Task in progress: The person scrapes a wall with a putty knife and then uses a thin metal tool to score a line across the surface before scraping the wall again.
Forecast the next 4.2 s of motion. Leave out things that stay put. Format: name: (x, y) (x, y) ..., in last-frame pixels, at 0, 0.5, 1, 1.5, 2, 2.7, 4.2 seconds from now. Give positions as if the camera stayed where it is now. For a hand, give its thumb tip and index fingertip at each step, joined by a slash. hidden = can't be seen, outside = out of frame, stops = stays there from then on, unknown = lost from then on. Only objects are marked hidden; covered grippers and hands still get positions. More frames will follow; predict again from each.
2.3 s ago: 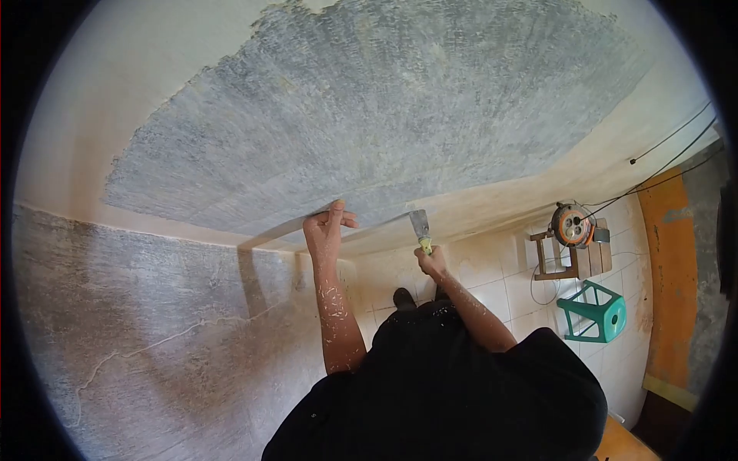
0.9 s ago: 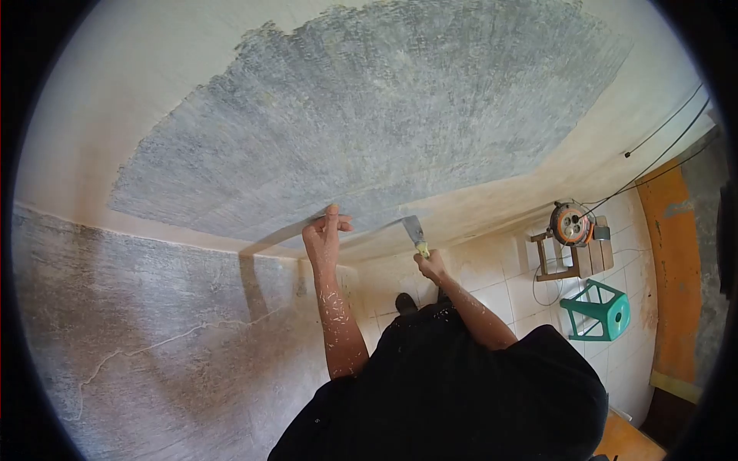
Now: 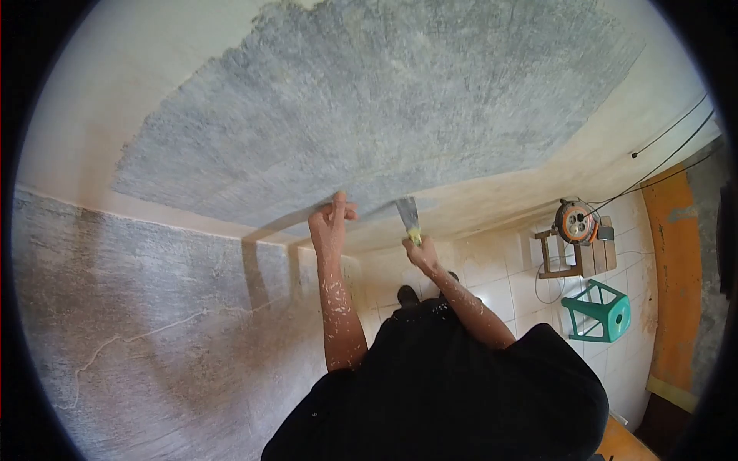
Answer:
putty knife with yellow handle: (412, 222) (413, 219) (415, 226) (414, 222) (396, 231) (393, 228) (406, 220)
left hand: (342, 193)/(354, 209) (341, 190)/(352, 209) (341, 191)/(353, 210) (400, 243)/(395, 236) (399, 241)/(409, 247) (398, 235)/(403, 238) (409, 228)/(412, 235)
right hand: (404, 241)/(410, 252) (404, 236)/(409, 249) (402, 243)/(407, 252) (401, 243)/(406, 251) (432, 249)/(438, 232) (498, 174)/(556, 152) (497, 178)/(553, 157)

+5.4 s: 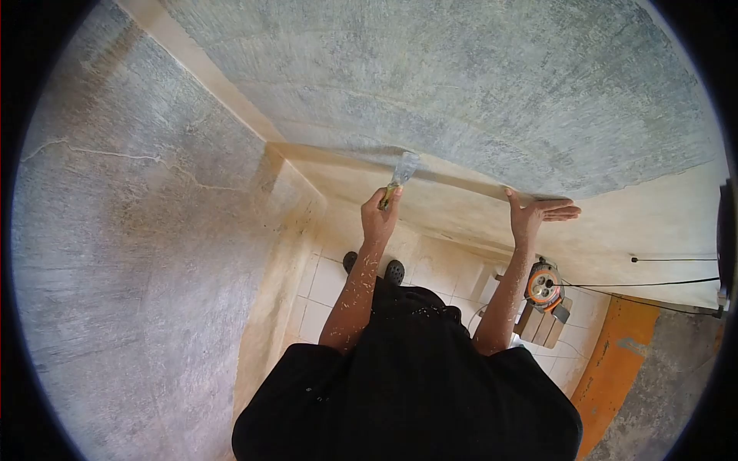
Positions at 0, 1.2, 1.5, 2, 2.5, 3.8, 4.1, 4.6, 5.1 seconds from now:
putty knife with yellow handle: (398, 180) (409, 184) (416, 184) (411, 185) (414, 187) (406, 193) (415, 197) stops
left hand: (399, 191)/(395, 194) (408, 195)/(409, 203) (416, 195)/(415, 204) (412, 195)/(411, 212) (414, 197)/(414, 211) (409, 204)/(405, 217) (417, 204)/(409, 216) stops
right hand: (506, 190)/(561, 198) (505, 188)/(570, 204) (505, 188)/(570, 202) (478, 188)/(536, 208) (471, 189)/(525, 208) (474, 195)/(514, 204) (487, 191)/(479, 195) (496, 189)/(478, 203) (495, 188)/(478, 203)

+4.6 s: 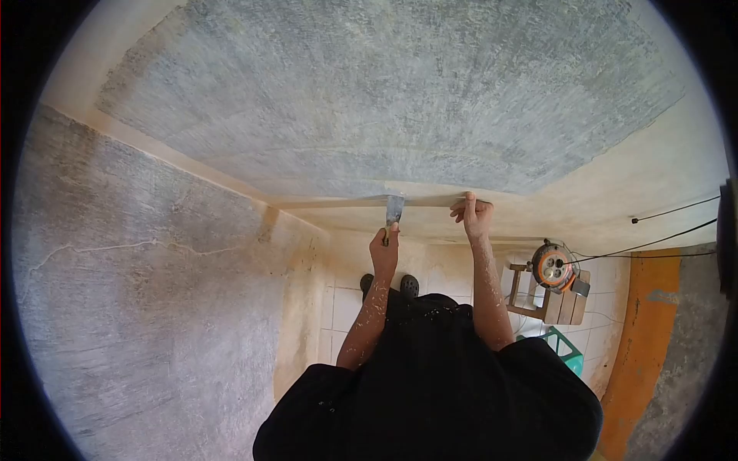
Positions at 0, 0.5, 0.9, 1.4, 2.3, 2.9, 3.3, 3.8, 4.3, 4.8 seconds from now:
left hand: (395, 227)/(398, 236) (396, 227)/(398, 238) (398, 231)/(398, 245) (402, 232)/(406, 239) (406, 227)/(409, 242) (404, 226)/(406, 244) (406, 224)/(407, 240) (405, 224)/(408, 243) stops

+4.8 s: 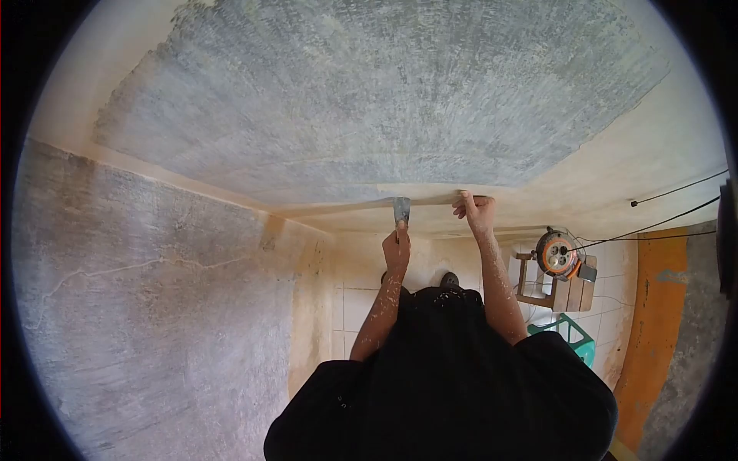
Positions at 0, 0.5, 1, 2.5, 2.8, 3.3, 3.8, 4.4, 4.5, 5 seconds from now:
putty knife with yellow handle: (401, 219) (401, 219) (399, 218) (391, 202) (388, 224) (383, 214) (380, 219) (374, 217) stops
left hand: (402, 227)/(407, 246) (402, 228)/(406, 247) (401, 225)/(405, 245) (391, 209)/(399, 232) (389, 227)/(394, 245) (385, 220)/(393, 240) (380, 226)/(387, 247) stops

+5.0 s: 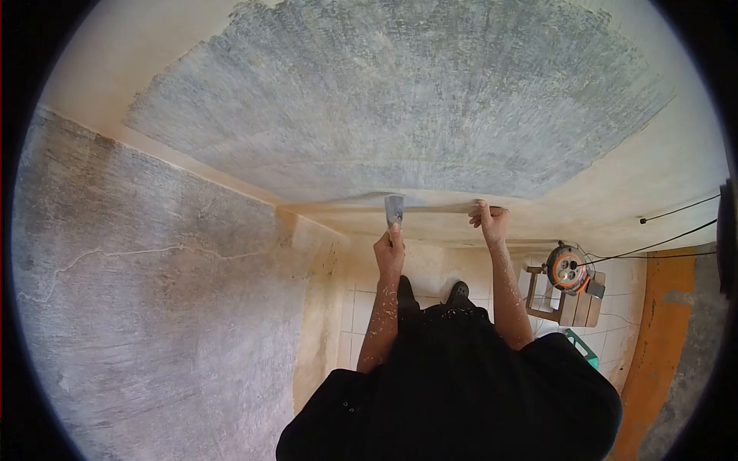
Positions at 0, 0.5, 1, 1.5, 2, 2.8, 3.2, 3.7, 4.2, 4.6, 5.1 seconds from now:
putty knife with yellow handle: (394, 221) (397, 216) (403, 218) (397, 222) (397, 217) (404, 217) (405, 219) (403, 220) (401, 223) (402, 220) (410, 199)
left hand: (395, 226)/(401, 247) (399, 220)/(401, 238) (405, 225)/(408, 242) (398, 228)/(403, 248) (396, 223)/(403, 244) (405, 222)/(409, 243) (405, 226)/(412, 248) (403, 224)/(407, 245) (402, 228)/(409, 250) (401, 225)/(405, 245) (410, 203)/(413, 226)

